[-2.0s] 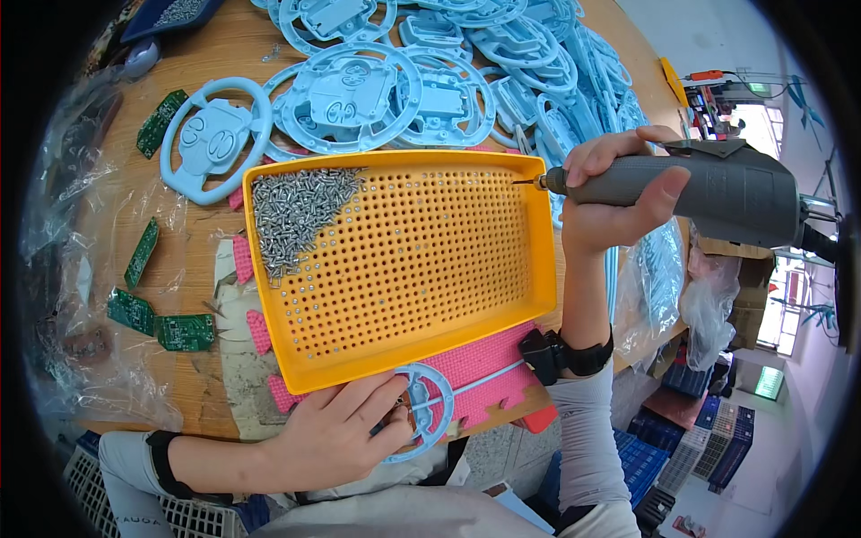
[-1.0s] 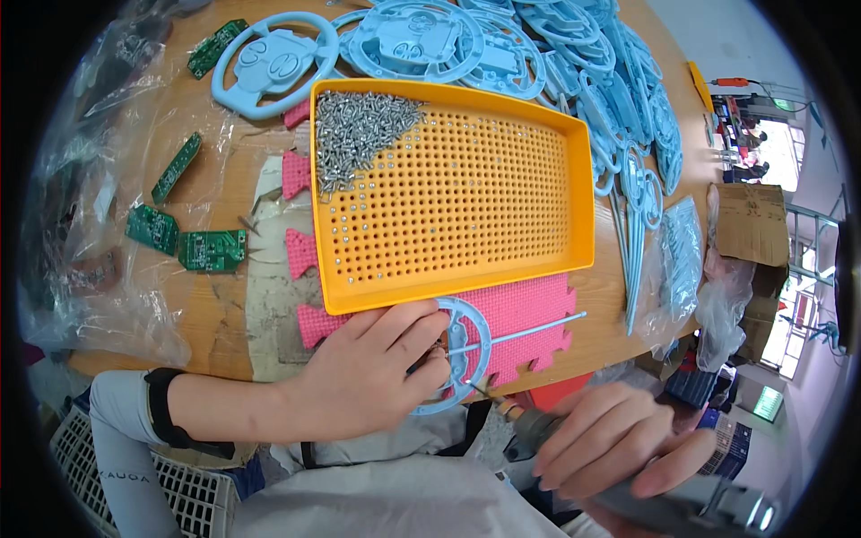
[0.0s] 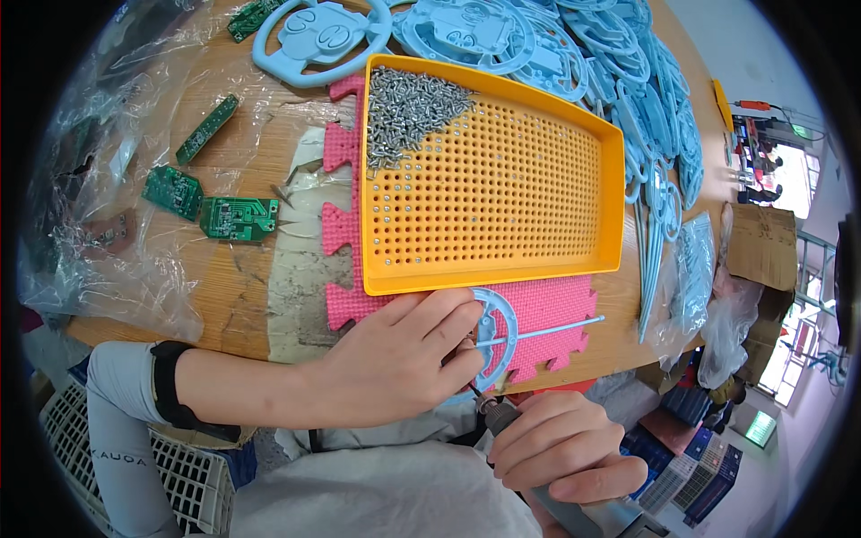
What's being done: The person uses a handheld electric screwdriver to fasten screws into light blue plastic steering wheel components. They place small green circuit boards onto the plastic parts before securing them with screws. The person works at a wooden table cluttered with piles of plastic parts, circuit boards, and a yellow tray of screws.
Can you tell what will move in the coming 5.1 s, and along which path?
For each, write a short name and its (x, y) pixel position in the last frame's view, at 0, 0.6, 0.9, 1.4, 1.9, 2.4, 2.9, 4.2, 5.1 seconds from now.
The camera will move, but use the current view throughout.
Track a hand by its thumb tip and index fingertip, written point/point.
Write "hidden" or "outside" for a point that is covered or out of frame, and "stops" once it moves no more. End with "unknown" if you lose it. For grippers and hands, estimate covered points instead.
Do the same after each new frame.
grey electric screwdriver: (572, 482) (760, 239) (738, 186) (745, 200) (665, 442) (639, 448) (692, 440) (727, 326) (727, 326)
blue steering wheel half with antenna: (465, 343) (470, 348) (466, 349) (472, 350) (467, 343) (472, 344) (465, 347) (433, 343) (462, 329)
blue steering wheel front cover: hidden hidden hidden hidden hidden hidden hidden (620, 81) (453, 397)
left hand: (447, 367)/(460, 351) (448, 374)/(454, 349) (437, 366)/(448, 352) (449, 375)/(457, 348) (448, 371)/(452, 349) (451, 373)/(449, 351) (446, 369)/(449, 350) (427, 357)/(435, 341) (440, 413)/(428, 343)
right hand: (534, 499)/(548, 486) (780, 260)/(748, 165) (750, 179)/(709, 123) (763, 203)/(728, 137) (601, 467)/(650, 422) (596, 515)/(623, 404) (618, 521)/(619, 383) (651, 110)/(647, 95) (464, 458)/(463, 441)

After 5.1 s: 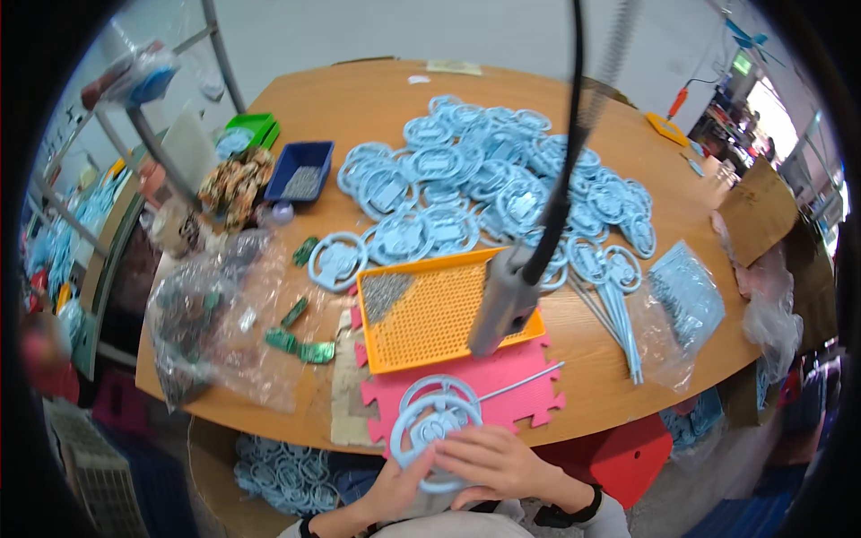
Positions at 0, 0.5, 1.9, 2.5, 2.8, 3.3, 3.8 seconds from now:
blue steering wheel half with antenna: (441, 401) (427, 405) (450, 415) (441, 414) (433, 431) (429, 446) (445, 410)
blue steering wheel front cover: (436, 438) (454, 417) (461, 418) (445, 423) (436, 437) (431, 452) hidden
left hand: (426, 448)/(429, 418) (408, 434)/(414, 421) (456, 403)/(452, 378) (444, 424)/(442, 396) (420, 455)/(417, 413) (442, 456)/(438, 427) (453, 456)/(475, 441)
right hand: (455, 487)/(437, 459) (469, 449)/(443, 413) (438, 446)/(409, 386) (444, 425)/(426, 375) (470, 442)/(464, 417) (460, 450)/(454, 431) (486, 372)/(501, 290)

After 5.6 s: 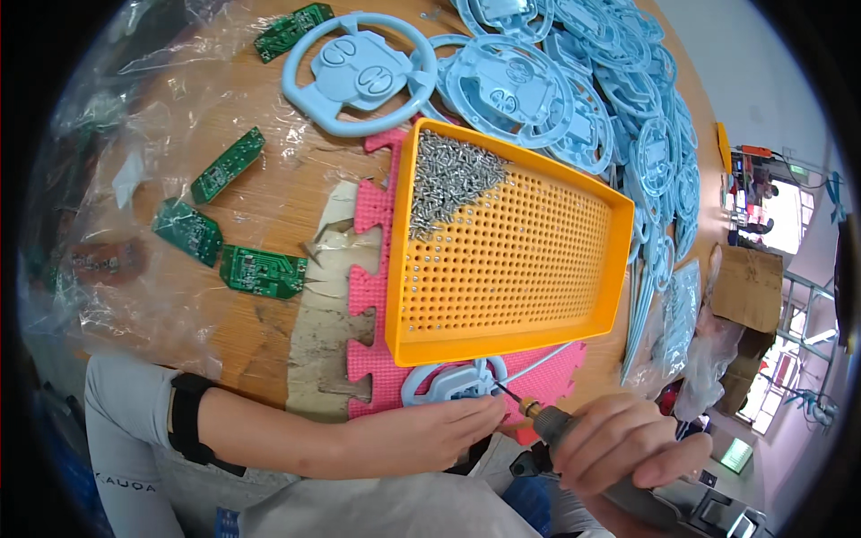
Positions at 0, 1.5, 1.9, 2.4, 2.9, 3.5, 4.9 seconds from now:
grey electric screwdriver: (626, 477) (660, 450) (636, 373) (623, 379) (636, 497) (575, 499) (675, 331)
right hand: outside/(657, 476) outside/(717, 479) (675, 509)/(661, 294) outside/(628, 319) outside/(659, 507) (559, 527)/(585, 513) (721, 429)/(675, 207)

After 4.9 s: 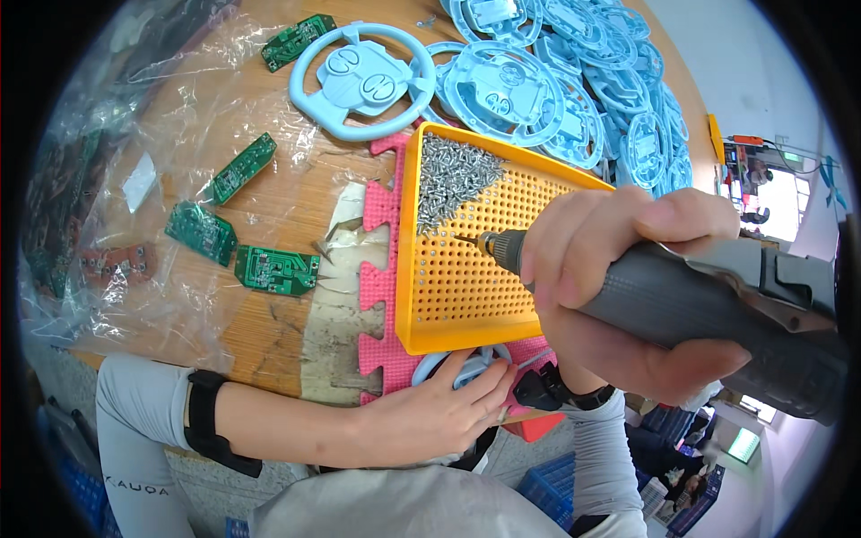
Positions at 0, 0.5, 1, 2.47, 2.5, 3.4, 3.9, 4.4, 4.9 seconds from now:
grey electric screwdriver: (666, 299) (670, 322) (613, 467) (600, 463) (595, 463) (569, 518) (514, 506) (549, 503) (615, 443)
left hand: (469, 428)/(502, 401) (470, 427)/(501, 398) (471, 429)/(500, 397) (463, 422)/(492, 394) (460, 421)/(488, 394) (466, 435)/(500, 401) (478, 425)/(508, 396) (460, 422)/(491, 395) (453, 433)/(474, 406)
right hand: (719, 385)/(656, 188) (678, 386)/(630, 217) outside/(626, 451) (617, 462)/(569, 442) (608, 456)/(555, 434) outside (482, 528)/(486, 526) outside/(521, 526) outside/(637, 405)

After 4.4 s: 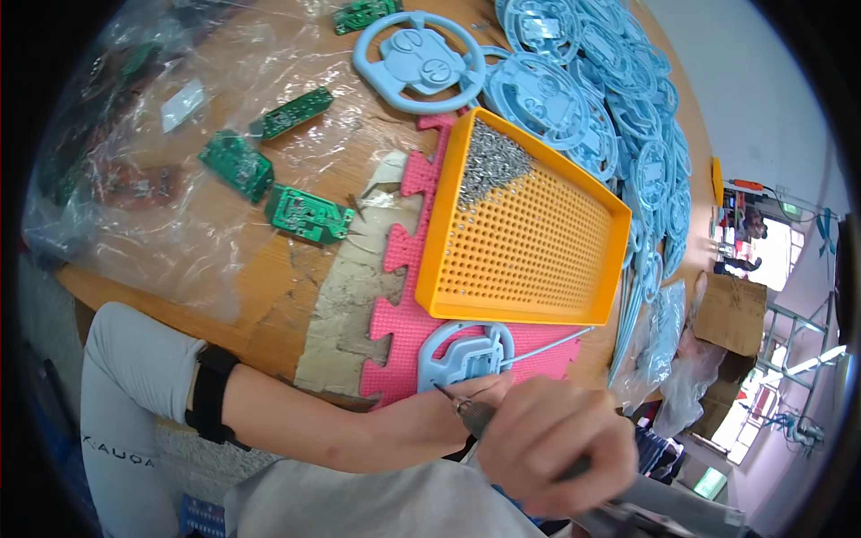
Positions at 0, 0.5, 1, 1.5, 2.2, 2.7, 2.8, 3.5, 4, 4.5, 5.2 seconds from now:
grey electric screwdriver: (565, 473) (656, 372) (621, 410) (630, 501) (530, 492) (548, 485) (580, 487) (652, 336) (639, 356) (634, 350) (642, 351)
blue steering wheel half with antenna: (465, 362) (462, 359) (463, 352) (465, 345) (467, 343) (467, 343) (464, 340) (470, 343) (456, 339) stops
left hand: (451, 411)/(484, 387) (445, 420)/(467, 396) unknown
right hand: (549, 518)/(536, 498) (675, 505)/(680, 321) (609, 517)/(613, 335) outside/(658, 533) outside/(526, 530) (541, 516)/(540, 511) outside/(590, 524) (701, 440)/(653, 259) (673, 459)/(631, 273) (655, 458)/(649, 289) (684, 471)/(664, 294)

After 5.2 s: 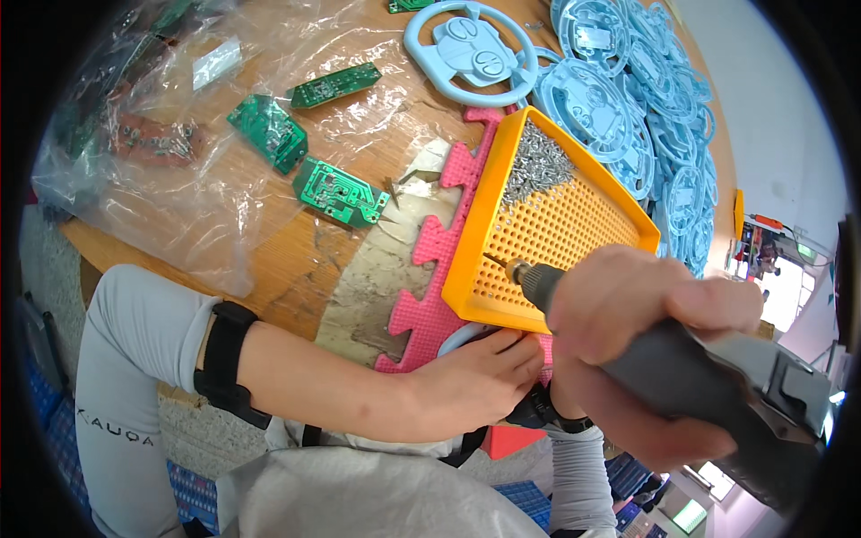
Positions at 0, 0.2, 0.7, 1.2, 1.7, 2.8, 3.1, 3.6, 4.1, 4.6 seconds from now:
grey electric screwdriver: (679, 377) (690, 436) (646, 455) (642, 456) (674, 457) (650, 354) (593, 391) (647, 405) (704, 319) (704, 319)
yellow perforated screw tray: (549, 225) (549, 225) (549, 225) (549, 225) (549, 225) (549, 225) (550, 223) (384, 263) (132, 378) (133, 408)
left hand: (493, 402)/(518, 368) (490, 398)/(514, 370) (484, 406)/(514, 374) (486, 405)/(514, 374) (478, 412)/(519, 369) (323, 429)/(324, 379) (458, 211)/(461, 141) (180, 380)/(136, 305) (134, 464)/(105, 446) (130, 476)/(95, 459)
right hand: (696, 498)/(707, 321) (713, 522)/(740, 436) (651, 510)/(653, 437) (636, 503)/(643, 432) (645, 501)/(640, 422) (671, 388)/(647, 312) (544, 423)/(612, 349) (578, 414)/(613, 364) (704, 428)/(724, 368) (218, 369)/(194, 323)

